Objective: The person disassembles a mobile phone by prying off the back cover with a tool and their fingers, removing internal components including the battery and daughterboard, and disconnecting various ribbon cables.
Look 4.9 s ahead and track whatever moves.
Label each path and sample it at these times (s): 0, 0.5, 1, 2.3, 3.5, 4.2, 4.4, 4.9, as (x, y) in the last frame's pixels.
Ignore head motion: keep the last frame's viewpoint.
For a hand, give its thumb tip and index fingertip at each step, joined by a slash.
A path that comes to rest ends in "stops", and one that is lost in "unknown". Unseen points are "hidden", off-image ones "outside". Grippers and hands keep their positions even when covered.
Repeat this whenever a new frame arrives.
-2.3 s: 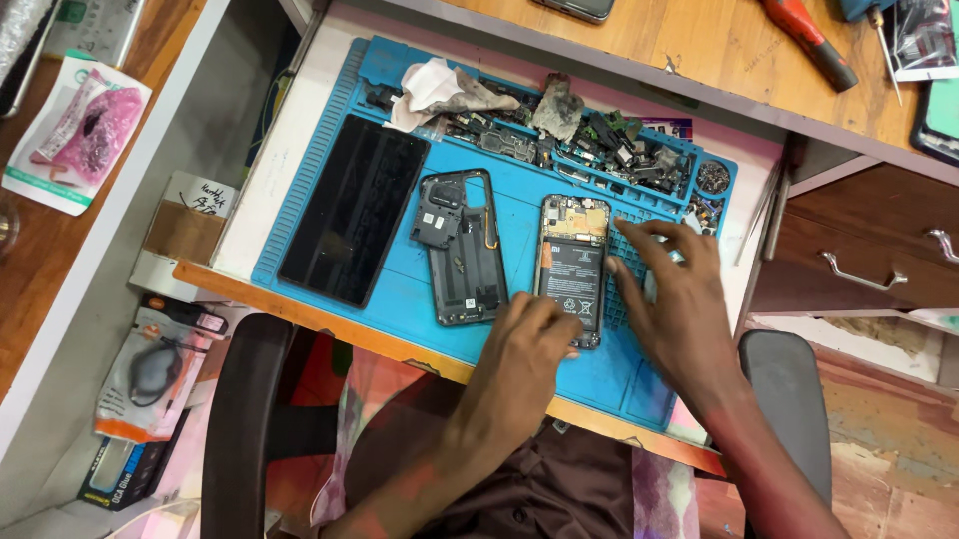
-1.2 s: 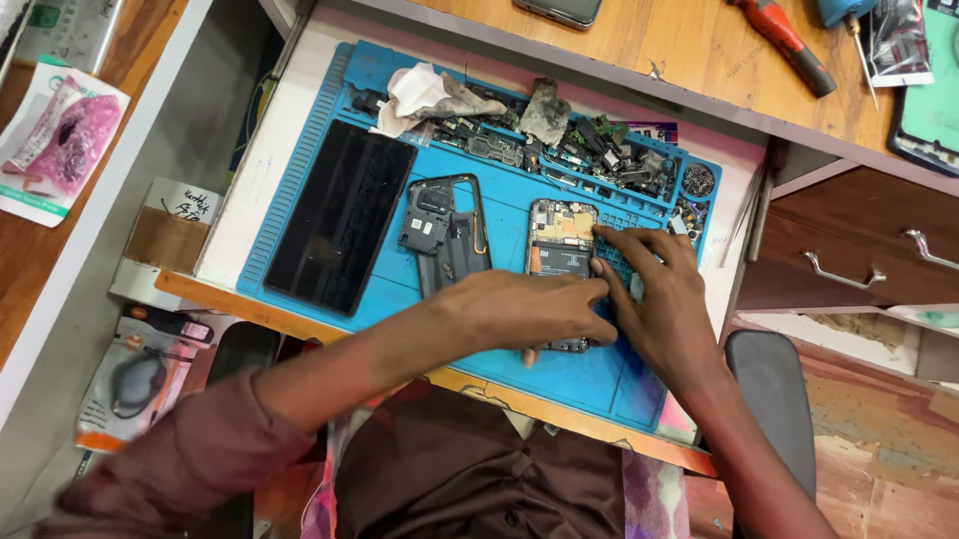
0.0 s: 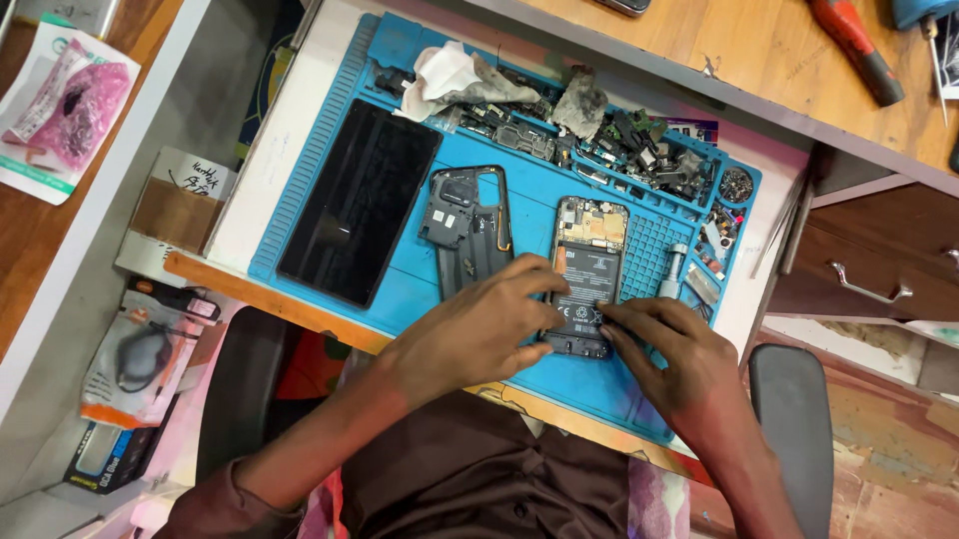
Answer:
opened smartphone body: (586, 277) (586, 277) (586, 277) (586, 277) (586, 277) (592, 301) (518, 291) (468, 328)
black phone battery: (586, 287) (586, 287) (586, 287) (586, 287) (586, 287) (593, 317) (543, 307) (493, 356)
black bottom speaker cover: (577, 346) (577, 346) (577, 346) (577, 346) (577, 346) (584, 341) (586, 339) (530, 411)
left hand: (540, 356)/(555, 331) (558, 353)/(566, 339) (543, 346)/(568, 318) (547, 351)/(561, 314) (567, 268)/(572, 204) (625, 339)/(637, 258) (578, 320)/(565, 230) (481, 297)/(516, 256)
right hand: (611, 339)/(605, 308) (611, 346)/(600, 321) (613, 354)/(607, 328) (626, 372)/(594, 335) (581, 368)/(613, 310) (607, 357)/(622, 312) (619, 344)/(621, 301) (740, 291)/(753, 283)

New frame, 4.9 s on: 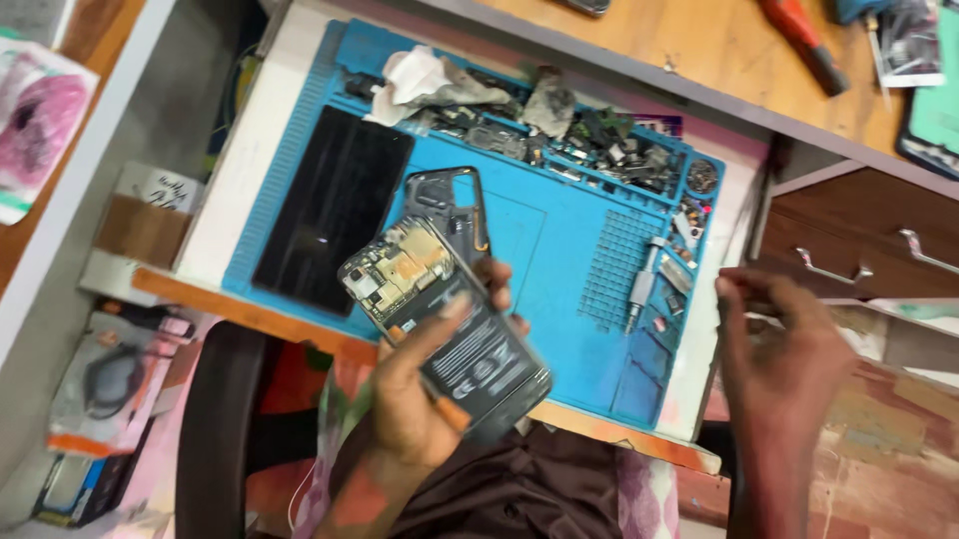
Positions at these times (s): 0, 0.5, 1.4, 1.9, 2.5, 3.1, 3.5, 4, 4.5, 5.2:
opened smartphone body: (445, 329) (488, 327) (438, 293) (430, 293) (420, 307) (425, 308) (407, 332) (330, 297) (369, 320) (469, 336)
black phone battery: (470, 356) (502, 346) (469, 314) (467, 317) (466, 329) (473, 329) (438, 335) (372, 306) (387, 338) (479, 357)
black bottom speaker cover: (512, 409) (544, 427) (538, 359) (535, 353) (530, 358) (537, 361) (546, 369) (568, 275) (512, 311) hidden
small flat pry blade: hidden hidden (601, 317) (578, 320) (570, 323) (583, 326) hidden hidden hidden hidden
small daughterboard: hidden hidden hidden hidden hidden hidden hidden (437, 309) (439, 387) (500, 408)
left hand: (455, 298)/(490, 254) (429, 270)/(509, 258) (405, 265)/(473, 225) (422, 280)/(480, 240) (453, 298)/(481, 251) (455, 294)/(487, 261) (460, 315)/(408, 278) (287, 278)/(350, 233) (242, 284)/(380, 221) (398, 283)/(490, 248)
right hand: (713, 278)/(725, 269) (683, 276)/(694, 270) (612, 344)/(628, 291) (601, 332)/(599, 309) (578, 339)/(585, 314) (590, 343)/(583, 323) (569, 360)/(564, 349) (595, 294)/(609, 289) (528, 312)/(513, 295) (545, 291)/(528, 292)

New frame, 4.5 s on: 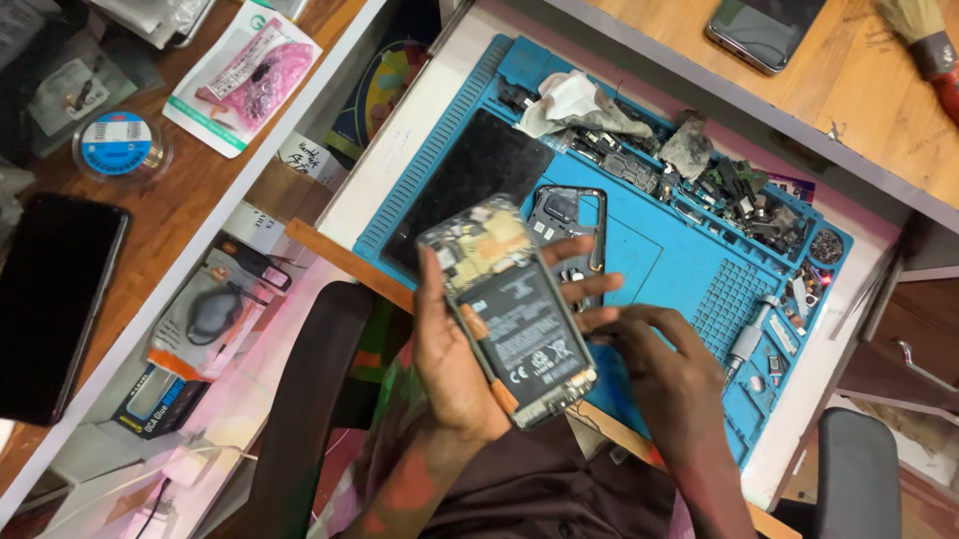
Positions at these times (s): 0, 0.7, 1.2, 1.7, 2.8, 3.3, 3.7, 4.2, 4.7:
opened smartphone body: (506, 310) (599, 346) (603, 350) (604, 362) (581, 315) (622, 309) (617, 313) (608, 300) (604, 296)
black phone battery: (521, 329) (606, 368) (605, 377) (605, 389) (588, 326) (626, 335) (617, 342) (610, 326) hidden
small daughterboard: (575, 385) (627, 419) hidden hidden hidden hidden hidden hidden hidden
left hand: (415, 251)/(552, 223) (560, 281)/(636, 269) (576, 297)/(621, 272) (588, 289)/(643, 291) (551, 254)/(581, 232) (591, 275)/(642, 217) (575, 276)/(641, 214) (571, 320)/(621, 235) (607, 324)/(623, 238)
right hand: (630, 339)/(621, 320) (694, 319)/(663, 318) (636, 323)/(648, 304) (635, 334)/(647, 321) (577, 398)/(584, 375) (592, 417)/(593, 405) (611, 394)/(626, 377) (586, 377)/(607, 346) (586, 379)/(611, 356)

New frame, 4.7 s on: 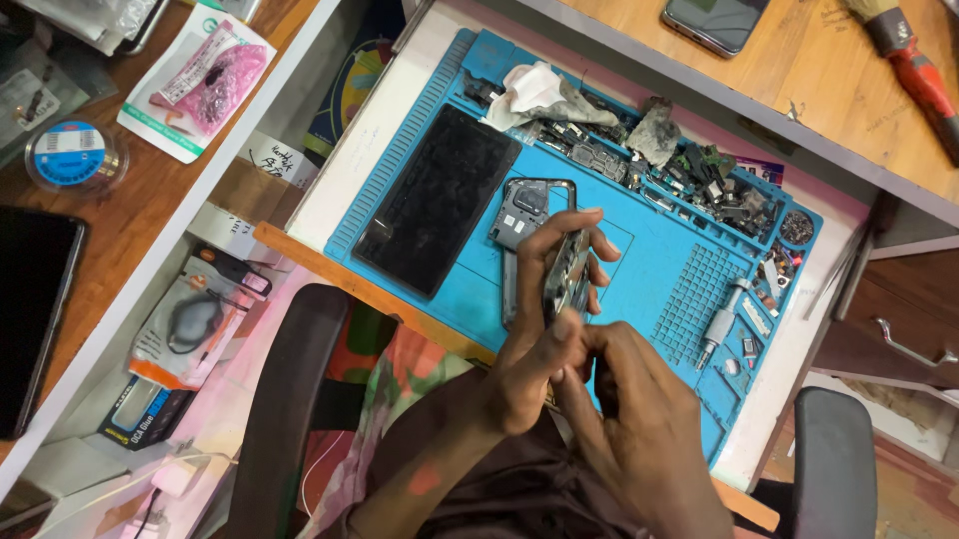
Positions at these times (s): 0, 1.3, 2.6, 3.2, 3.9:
opened smartphone body: (566, 287) (580, 316) (573, 348) (581, 364) (517, 336)
black phone battery: hidden (736, 351) (696, 309) (738, 362) (650, 262)
small daughterboard: hidden (606, 391) (606, 423) (584, 412) (561, 401)
main ribbon cable: hidden (589, 316) (585, 348) (589, 395) (529, 334)
left hand: (567, 314)/(585, 229) (527, 216)/(618, 216) (587, 268)/(608, 245) (628, 351)/(640, 287) (505, 259)/(532, 232)
right hand: (559, 371)/(582, 347) (689, 349)/(693, 321) (731, 306)/(705, 297) (751, 392)/(765, 380) (687, 274)/(679, 267)

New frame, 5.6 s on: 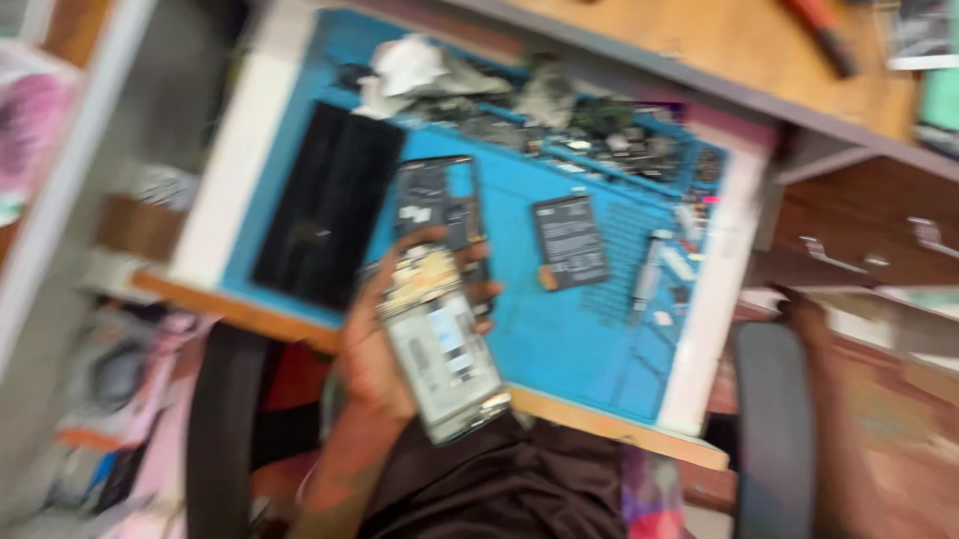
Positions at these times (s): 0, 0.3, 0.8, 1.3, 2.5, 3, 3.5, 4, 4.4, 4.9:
opened smartphone body: (441, 343) (464, 338) (466, 354) (459, 357) (442, 351) (392, 396) (397, 430) (407, 436) (397, 427) (414, 429)
small daughterboard: (493, 403) (517, 415) (521, 445) (500, 444) (485, 426) (383, 296) stops
main ribbon cable: (451, 341) (472, 337) (477, 352) (469, 354) (454, 340) (417, 388) (425, 401) (437, 399) (427, 398) (439, 386)
left hand: (378, 255)/(439, 230) (399, 246)/(464, 234) (397, 243)/(468, 238) (419, 247)/(468, 222) (403, 251)/(432, 213) (358, 431)/(365, 351) (389, 474)/(383, 387) (403, 494)/(396, 398) (388, 499)/(378, 391) (410, 495)/(416, 375)
right hand: (762, 287)/(753, 263) (835, 279)/(831, 282) (627, 385)/(602, 366) (579, 441)/(530, 407) (534, 409)/(522, 378) (545, 366)/(553, 346) (537, 367)/(546, 342) (541, 362)/(544, 341) (546, 362)/(561, 317) (529, 377)/(532, 333)

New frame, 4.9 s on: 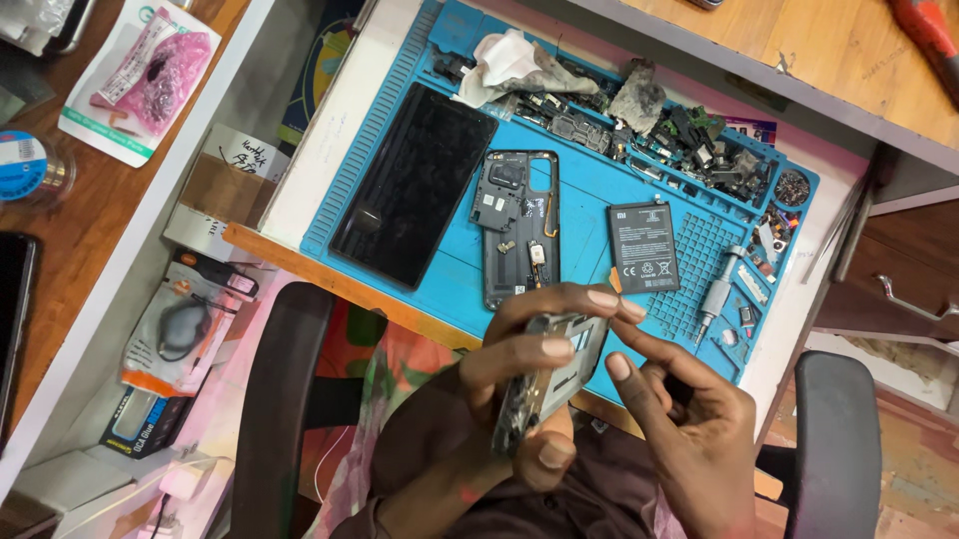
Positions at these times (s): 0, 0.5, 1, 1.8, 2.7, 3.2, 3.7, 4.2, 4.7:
opened smartphone body: (550, 380) (594, 368) (582, 354) (548, 316) (600, 289) (610, 290) (623, 288) (607, 288) (593, 284)
small flat pry blade: hidden hidden hidden hidden hidden hidden (730, 281) (682, 250) (658, 237)
main ribbon cable: (578, 344) (605, 378) (604, 349) (639, 390) hidden hidden hidden hidden hidden
left hand: (546, 438)/(552, 332) (505, 280)/(624, 260) (511, 244)/(611, 238) (436, 211)/(548, 192) (620, 274)/(579, 176) (633, 256)/(620, 234) (635, 245)/(629, 210) (663, 275)/(617, 220) (629, 253)/(607, 210)
right hand: (614, 366)/(621, 325) (610, 359)/(616, 314) (658, 345)/(642, 327) (724, 404)/(698, 406) (642, 364)/(664, 329) (721, 343)/(733, 279) (740, 294)/(721, 277) (688, 264)/(701, 234) (665, 251)/(677, 229)

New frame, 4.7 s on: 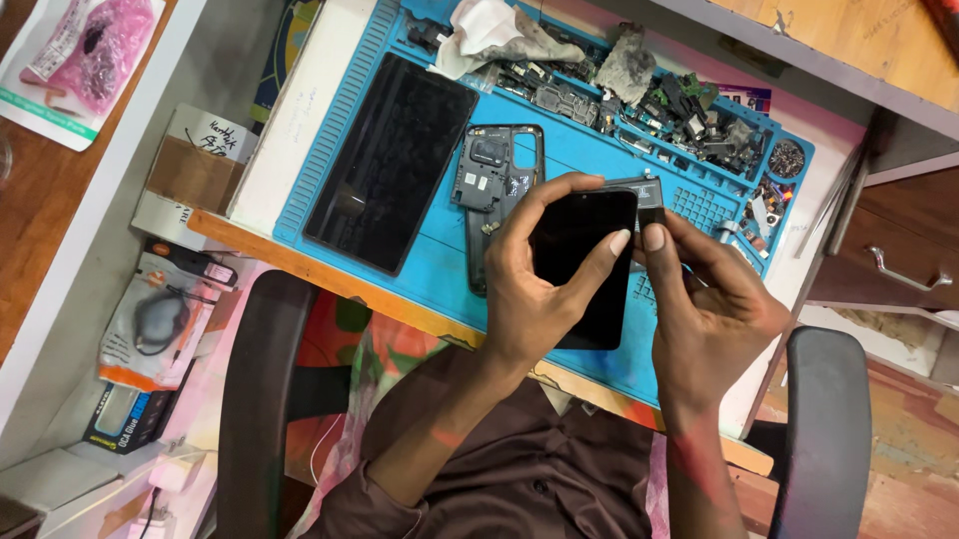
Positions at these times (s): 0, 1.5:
small flat pry blade: (650, 219) (666, 253)
left hand: (619, 236)/(596, 190) (624, 245)/(611, 218)
right hand: (657, 233)/(670, 209) (666, 258)/(683, 248)

